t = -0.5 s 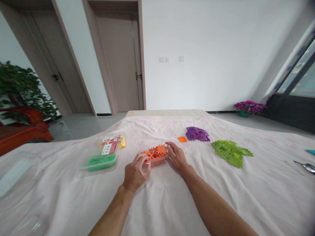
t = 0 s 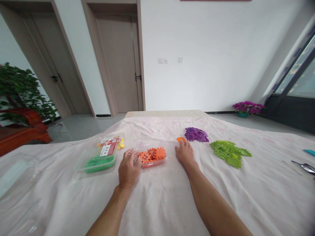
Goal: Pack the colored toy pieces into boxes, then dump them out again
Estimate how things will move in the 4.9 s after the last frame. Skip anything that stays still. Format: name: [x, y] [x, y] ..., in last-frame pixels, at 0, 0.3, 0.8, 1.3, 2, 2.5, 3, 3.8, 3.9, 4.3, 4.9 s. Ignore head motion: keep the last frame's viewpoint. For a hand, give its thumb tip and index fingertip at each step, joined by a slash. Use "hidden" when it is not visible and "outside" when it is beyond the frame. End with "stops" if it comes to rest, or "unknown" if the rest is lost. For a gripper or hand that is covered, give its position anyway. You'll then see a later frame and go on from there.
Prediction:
orange toy piece: [181, 140] [177, 144] [176, 145] [164, 142] [149, 155] [147, 156] [147, 156] [147, 156] [147, 156] hidden hidden
clear lid with red and white label: [108, 147] [108, 147] [108, 147] [108, 147] [108, 147] [108, 147] [107, 148] [116, 147] [122, 146] [153, 153] [150, 152]
left hand: [138, 158]/[139, 152] [139, 158]/[141, 151] [140, 158]/[142, 151] [140, 158]/[143, 152] [143, 159]/[147, 153] [141, 158]/[144, 152] [124, 156]/[123, 145] [119, 152]/[122, 147] [124, 152]/[126, 148] [146, 163]/[150, 161] [145, 165]/[148, 163]
right hand: [178, 147]/[181, 140] [177, 147]/[176, 144] [178, 144]/[177, 148] [167, 139]/[166, 137] [160, 150]/[156, 149] [169, 146]/[165, 142] [171, 148]/[166, 145] [170, 149]/[166, 146] [170, 148]/[166, 146] [169, 147]/[165, 145] [166, 149]/[162, 142]

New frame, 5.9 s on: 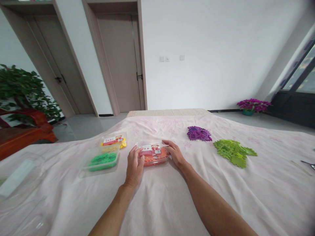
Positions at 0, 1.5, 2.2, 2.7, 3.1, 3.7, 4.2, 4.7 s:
clear box of orange pieces: [154, 157] [154, 160] [153, 160] [153, 159] [154, 158] [155, 154] [151, 150] [149, 145]
clear lid with red and white label: [152, 150] [153, 154] [153, 153] [153, 153] [153, 151] [153, 148] [150, 144] [148, 141]
right hand: [167, 148]/[162, 141] [165, 145]/[162, 146] [165, 147]/[163, 145] [165, 147]/[163, 144] [168, 144]/[165, 144] [172, 145]/[170, 142] [170, 146]/[167, 143] [170, 147]/[166, 144]

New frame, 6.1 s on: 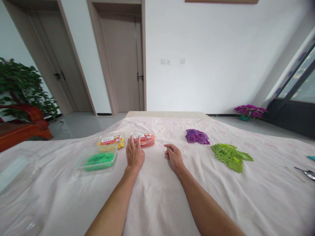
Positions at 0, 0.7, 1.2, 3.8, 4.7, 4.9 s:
clear box of green pieces: [99, 161] [99, 161] [102, 161] [112, 162] stops
small clear lid with white label: hidden hidden hidden outside [131, 186] [131, 186]
large clear lid with long white label: [12, 174] [12, 174] [12, 174] [12, 174] [7, 171] [18, 172]
left hand: [141, 150]/[139, 137] [126, 158]/[126, 146] [121, 160]/[129, 153] [77, 211]/[97, 203] [13, 180]/[19, 178] [25, 180]/[32, 173]

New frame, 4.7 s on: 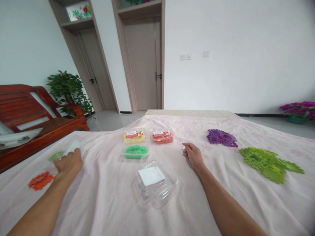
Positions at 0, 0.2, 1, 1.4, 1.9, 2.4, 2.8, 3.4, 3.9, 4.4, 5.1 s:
clear plastic box: [157, 189] [157, 189] [157, 189] [157, 189] [157, 189] [189, 186] [187, 188] [184, 188] [184, 188] [182, 180] [189, 173]
small clear lid with white label: [152, 176] [152, 176] [156, 173] [161, 155] [159, 158] [169, 177] [165, 180] [165, 177] [166, 178] [156, 152] [196, 139]
large clear lid with long white label: [72, 149] [77, 151] [104, 156] stops
left hand: [75, 156]/[77, 155] [80, 157]/[84, 153] [148, 165]/[150, 156] [157, 155]/[157, 151] [166, 162]/[164, 158] [169, 157]/[167, 154] [166, 160]/[166, 152] [166, 157]/[161, 152] [166, 158]/[160, 153] [161, 155]/[163, 156] [165, 157]/[166, 150]
right hand: [185, 147]/[182, 145] [185, 147]/[182, 145] [170, 163]/[164, 156] [173, 168]/[161, 158] [167, 169]/[165, 151] [176, 174]/[165, 158] [178, 181]/[167, 172] [172, 175]/[163, 170] [172, 182]/[164, 174] [183, 157]/[176, 151] [210, 144]/[206, 145]

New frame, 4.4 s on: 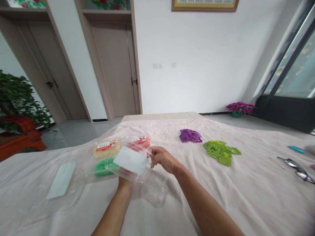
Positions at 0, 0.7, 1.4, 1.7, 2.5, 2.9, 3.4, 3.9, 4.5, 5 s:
clear plastic box: [150, 188] [153, 181] [154, 179] [154, 179] [153, 179] [152, 181] [150, 179] [147, 179] [141, 178] [142, 177]
small clear lid with white label: [131, 161] [170, 141] [193, 132] [191, 133] [175, 145] [183, 129] [174, 139] [185, 141] [184, 148] [173, 147]
pile of purple toy pieces: [190, 136] [190, 136] [190, 136] [191, 136] [176, 153] [175, 152] [174, 151] [175, 161] [171, 161] [168, 162]
left hand: [136, 163]/[139, 163] [140, 165]/[141, 157] [141, 166]/[141, 159] [141, 166]/[141, 159] [139, 166]/[140, 159] [137, 167]/[138, 161] [136, 167]/[137, 161] [131, 171]/[131, 164] [127, 174]/[126, 169] [127, 173]/[127, 167]
right hand: [155, 162]/[148, 156] [180, 143]/[178, 145] [205, 133]/[203, 129] [203, 134]/[197, 133] [193, 150]/[187, 151] [195, 133]/[190, 131] [188, 140]/[182, 141] [203, 146]/[197, 144] [198, 154]/[193, 150] [190, 153]/[180, 150]

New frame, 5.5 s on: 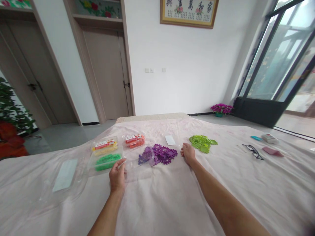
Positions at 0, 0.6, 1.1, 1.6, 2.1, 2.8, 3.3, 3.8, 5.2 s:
clear plastic box: [139, 165] [142, 164] [144, 163] [146, 164] [146, 166] [145, 167] [140, 167] [144, 167] [145, 171]
small bunch of purple toy pieces: hidden [174, 152] [175, 151] [174, 153] [173, 152] [148, 154] [134, 167] [136, 170] [138, 171]
left hand: [125, 162]/[124, 159] [128, 160]/[127, 158] [130, 159]/[129, 156] [133, 157]/[130, 154] unknown
right hand: [181, 144]/[179, 145] [172, 153]/[173, 151] [174, 152]/[172, 149] [173, 155]/[172, 152] [174, 153]/[171, 149] [151, 148]/[147, 148] [173, 143]/[170, 143] [167, 151]/[169, 146] [167, 150]/[165, 144]

